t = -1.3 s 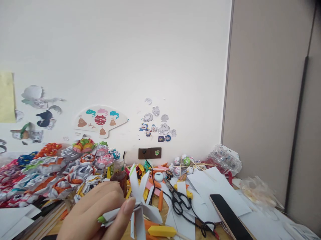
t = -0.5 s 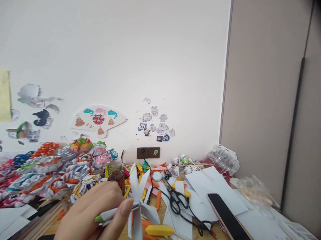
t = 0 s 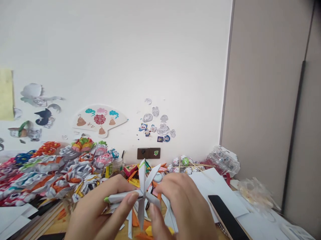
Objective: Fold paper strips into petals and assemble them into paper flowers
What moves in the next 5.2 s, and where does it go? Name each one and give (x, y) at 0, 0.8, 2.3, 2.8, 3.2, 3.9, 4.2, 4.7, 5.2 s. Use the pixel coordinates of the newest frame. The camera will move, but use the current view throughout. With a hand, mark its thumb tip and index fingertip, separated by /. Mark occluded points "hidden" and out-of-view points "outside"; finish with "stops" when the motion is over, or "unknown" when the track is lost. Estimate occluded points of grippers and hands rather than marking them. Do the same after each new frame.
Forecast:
white and green folded paper flower: (140, 195) (149, 184) (154, 186) (157, 184) (154, 197) outside outside outside outside
left hand: (134, 189)/(134, 201) (149, 186)/(150, 180) (151, 188)/(154, 185) (150, 190)/(155, 183) (151, 189)/(151, 196) outside outside outside outside

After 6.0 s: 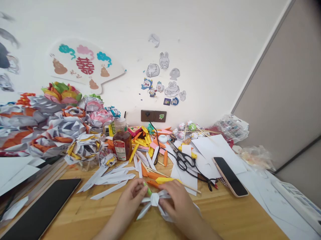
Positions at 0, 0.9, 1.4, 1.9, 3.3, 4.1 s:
white and green folded paper flower: (153, 201) (158, 209) (156, 203) (158, 200) (157, 209) (154, 213)
left hand: (152, 186)/(147, 189) (159, 206)/(158, 212) (155, 199)/(156, 201) (149, 200)/(157, 190) (156, 200)/(155, 211) (154, 204)/(150, 210)
right hand: (162, 198)/(157, 193) (159, 200)/(154, 190) (160, 202)/(159, 195) (163, 200)/(159, 195) (159, 212)/(163, 208) (157, 210)/(160, 206)

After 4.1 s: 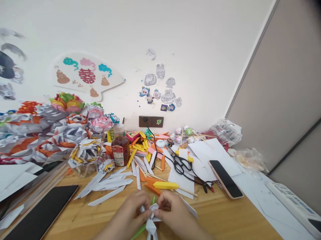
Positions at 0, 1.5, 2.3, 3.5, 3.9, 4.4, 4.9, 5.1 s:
white and green folded paper flower: (151, 218) (146, 224) (147, 210) (158, 202) (154, 207) stops
left hand: (152, 208)/(147, 215) (153, 201)/(150, 205) (148, 187)/(143, 195) (152, 203)/(151, 200) (154, 202)/(154, 203) (152, 204)/(153, 204) (152, 202)/(152, 205) (152, 202)/(152, 201)
right hand: (155, 215)/(157, 211) (154, 215)/(146, 217) (165, 200)/(155, 197) (161, 192)/(159, 188) (158, 204)/(156, 196) (157, 205)/(156, 201) stops

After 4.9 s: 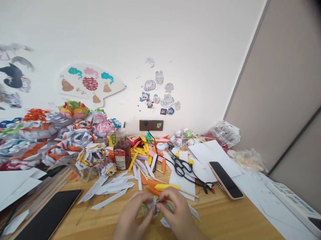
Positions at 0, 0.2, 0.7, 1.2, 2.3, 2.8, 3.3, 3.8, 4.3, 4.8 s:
white and green folded paper flower: (153, 209) (155, 210) (155, 213) (154, 220) (152, 225) (149, 226) (146, 225) stops
left hand: (154, 203)/(154, 206) (154, 204)/(154, 203) (155, 204)/(154, 204) (155, 206)/(148, 215) (154, 214)/(151, 215) (153, 205)/(151, 204) (156, 204)/(145, 207) stops
right hand: (160, 205)/(159, 204) (159, 205)/(159, 203) (159, 204)/(160, 202) (154, 210)/(157, 206) (155, 217)/(153, 215) (154, 217)/(150, 215) (155, 216)/(149, 226) (148, 216)/(141, 223) (146, 232)/(142, 226) (146, 233)/(142, 222)

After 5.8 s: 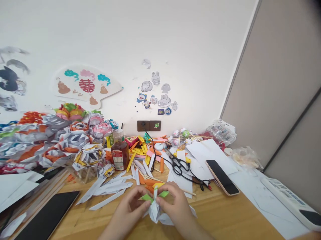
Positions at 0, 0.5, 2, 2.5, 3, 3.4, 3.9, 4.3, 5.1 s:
white and green folded paper flower: (154, 205) (154, 210) (153, 223) (152, 224) (152, 226) (148, 228) (145, 228) (145, 214) (158, 203)
left hand: (152, 199)/(150, 200) (152, 202)/(152, 201) (151, 214)/(149, 217) (150, 213)/(151, 215) (151, 218)/(150, 214) (151, 205)/(146, 210) (150, 202)/(144, 206) (146, 194)/(143, 200) (145, 202)/(148, 203)
right hand: (159, 199)/(157, 195) (157, 204)/(156, 199) (157, 214)/(156, 209) (158, 215)/(154, 212) (159, 214)/(153, 216) (152, 217)/(145, 218) (146, 224)/(141, 229) (156, 208)/(149, 216) (162, 190)/(163, 186)

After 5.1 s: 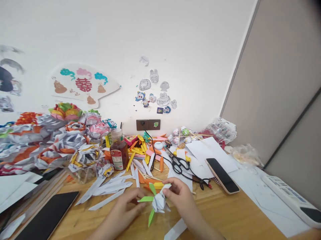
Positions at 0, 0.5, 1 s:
white and green folded paper flower: (157, 203) (154, 210) (151, 216)
left hand: (144, 202)/(147, 203) (154, 204)/(158, 202) (151, 207)/(150, 211)
right hand: (161, 189)/(162, 185) (155, 203)/(155, 193) (153, 204)/(153, 197)

